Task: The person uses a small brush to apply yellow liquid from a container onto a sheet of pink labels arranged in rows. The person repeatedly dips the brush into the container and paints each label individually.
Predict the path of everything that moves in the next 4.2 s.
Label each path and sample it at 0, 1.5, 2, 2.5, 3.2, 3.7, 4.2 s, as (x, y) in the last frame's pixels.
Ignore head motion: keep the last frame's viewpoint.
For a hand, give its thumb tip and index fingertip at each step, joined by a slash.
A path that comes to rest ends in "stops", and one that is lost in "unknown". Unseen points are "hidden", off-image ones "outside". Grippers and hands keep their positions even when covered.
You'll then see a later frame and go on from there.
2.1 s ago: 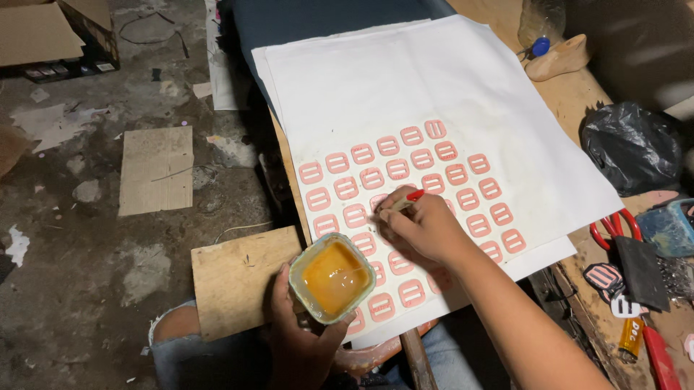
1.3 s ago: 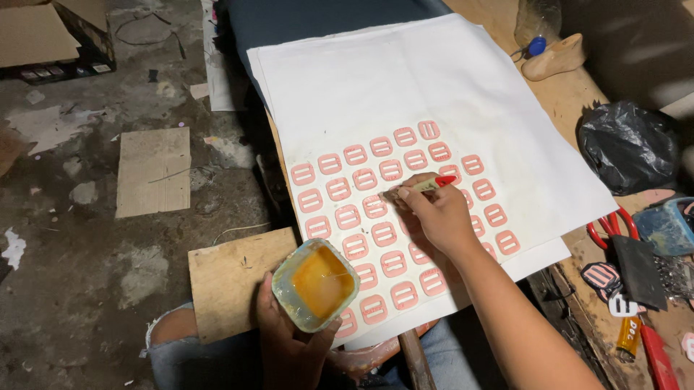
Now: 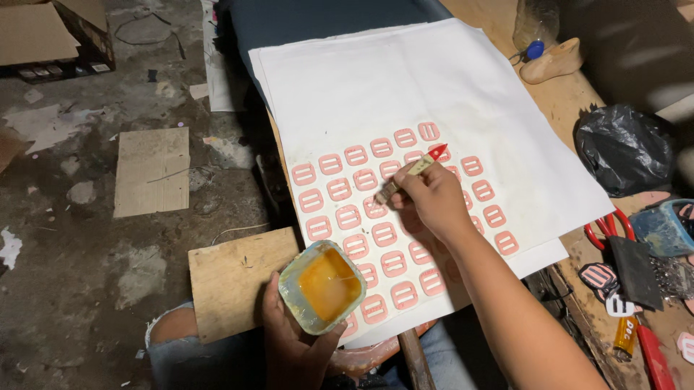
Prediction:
small square plastic container: (322, 286) (322, 288) (320, 287) (342, 284) (307, 274) (314, 272) (316, 273)
small red-tipped brush: (411, 173) (398, 195) (433, 196) (374, 292) (390, 193) (362, 205) (364, 217)
left hand: (339, 324)/(279, 276) (340, 326)/(276, 274) (339, 323)/(270, 274) (351, 315)/(300, 267) (330, 309)/(263, 268) (333, 311)/(272, 267) (334, 311)/(273, 265)
right hand: (395, 176)/(392, 181) (390, 206)/(388, 201) (422, 200)/(419, 200) (365, 301)/(357, 283) (376, 204)/(380, 206) (358, 219)/(359, 207) (362, 228)/(356, 216)

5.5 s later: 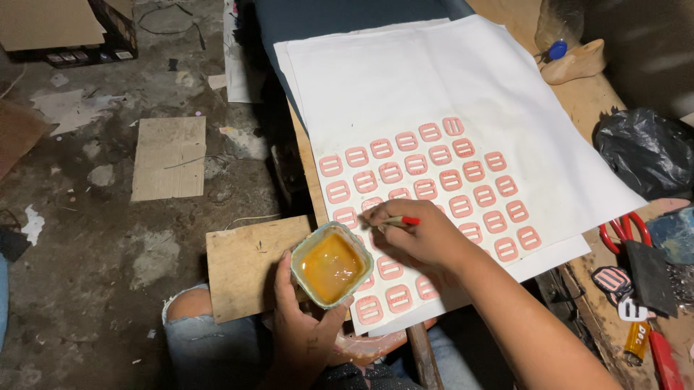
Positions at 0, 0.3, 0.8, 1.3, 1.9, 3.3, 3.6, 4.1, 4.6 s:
small square plastic container: (331, 265) (331, 266) (325, 268) (315, 266) (316, 267) (310, 267) (307, 267) (309, 266) (314, 266)
small red-tipped brush: (390, 221) (416, 221) (405, 194) (389, 211) (392, 196) (371, 182) (409, 169) (412, 184) (384, 207)
left hand: (344, 304)/(291, 253) (345, 304)/(291, 256) (341, 304)/(283, 256) (332, 303)/(273, 259) (331, 302)/(276, 256) (328, 303)/(265, 262) (327, 303)/(262, 261) (328, 303)/(264, 261) (331, 302)/(272, 258)
right hand: (387, 232)/(379, 227) (411, 228)/(403, 225) (394, 203)/(390, 196) (379, 221)/(379, 212) (375, 201)/(374, 204) (361, 194)/(367, 188) (396, 178)/(407, 179) (395, 191)/(397, 194) (373, 215)/(371, 211)

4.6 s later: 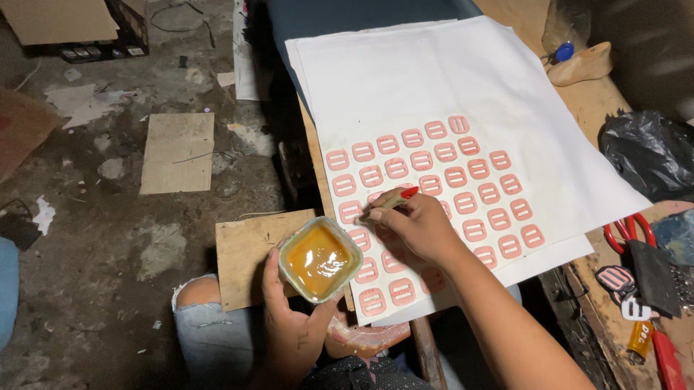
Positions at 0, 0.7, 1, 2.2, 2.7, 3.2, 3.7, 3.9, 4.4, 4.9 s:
small square plastic container: (320, 259) (308, 247) (318, 256) (289, 249) (283, 245) (289, 237) (288, 235) (292, 236) (287, 237) (283, 236)
small red-tipped brush: (389, 203) (399, 206) (373, 174) (373, 212) (361, 228) (361, 202) (372, 189) (364, 188) (363, 176) (377, 202)
left hand: (335, 294)/(279, 250) (328, 281)/(263, 241) (337, 289)/(278, 247) (310, 279)/(247, 247) (304, 273)/(245, 245) (305, 267)/(247, 233) (304, 263)/(250, 226) (307, 265)/(255, 226) (303, 264)/(247, 228) (298, 263)/(243, 231)
right hand: (379, 211)/(376, 207) (390, 208)/(389, 210) (364, 179)/(370, 183) (366, 220)/(360, 211) (359, 243)/(352, 225) (355, 215)/(362, 211) (358, 199)/(366, 198) (357, 200)/(364, 197) (352, 188)/(359, 186) (369, 212)/(366, 202)

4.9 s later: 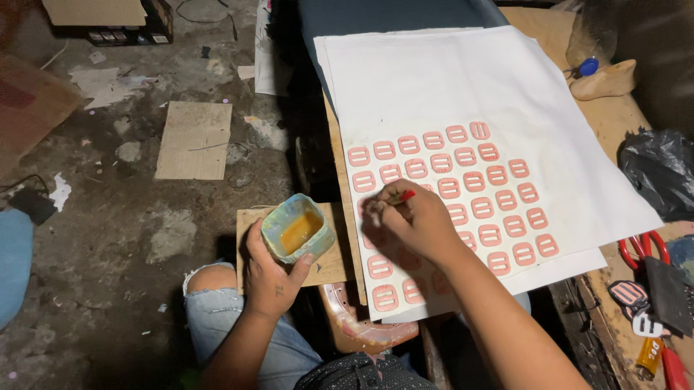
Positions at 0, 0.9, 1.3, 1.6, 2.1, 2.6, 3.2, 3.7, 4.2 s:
small red-tipped brush: (393, 202) (382, 209) (380, 199) (372, 182) (379, 176) (417, 170) (389, 192) (384, 210) (394, 200)
right hand: (384, 210)/(381, 201) (375, 217)/(374, 213) (374, 209)/(376, 205) (364, 196)/(371, 190) (370, 186)/(381, 182) (398, 176)/(409, 183) (376, 197)/(385, 201) (370, 215)/(383, 219) (385, 216)/(394, 205)

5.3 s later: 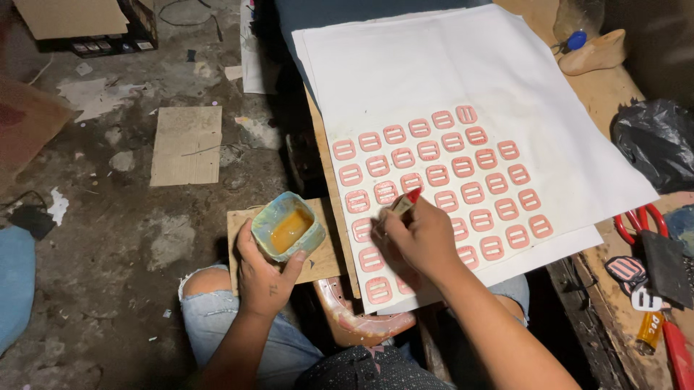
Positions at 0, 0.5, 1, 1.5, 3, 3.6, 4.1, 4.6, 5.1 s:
small square plastic container: (287, 227) (307, 244) (405, 275) (464, 242) (470, 247) (381, 269) (357, 236) (305, 203) (306, 202)
small red-tipped brush: (399, 208) (433, 232) (450, 261) (480, 303) (482, 301) (503, 248) (448, 243) (409, 158) (379, 129)
rectangular plywood board: (284, 246) (284, 246) (284, 246) (285, 238) (283, 277) stops
left hand: (302, 254)/(249, 220) (324, 278)/(261, 232) (408, 328)/(358, 240) (252, 223)/(197, 212) unknown
right hand: (385, 216)/(390, 215) (421, 230)/(417, 229) (454, 275)/(427, 265) (512, 255)/(484, 234) (521, 255)/(488, 232) (499, 246)/(465, 231) (427, 257)/(425, 237) (401, 158)/(408, 158) (369, 140)/(377, 140)

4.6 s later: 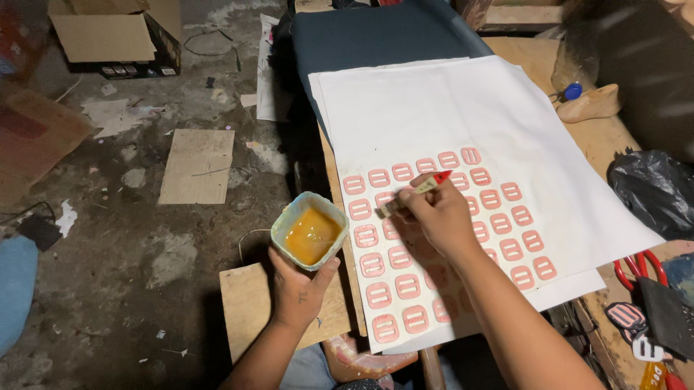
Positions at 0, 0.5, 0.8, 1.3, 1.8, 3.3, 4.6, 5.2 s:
small red-tipped brush: (413, 193) (385, 163) (388, 177) (365, 192) (370, 205) (385, 191) (371, 176) (383, 207)
right hand: (405, 193)/(412, 193) (375, 174)/(383, 174) (379, 187)/(378, 182) (364, 201)/(360, 196) (367, 220)/(365, 216) (376, 203)/(373, 201) (362, 186)/(365, 189) (377, 220)/(370, 212)

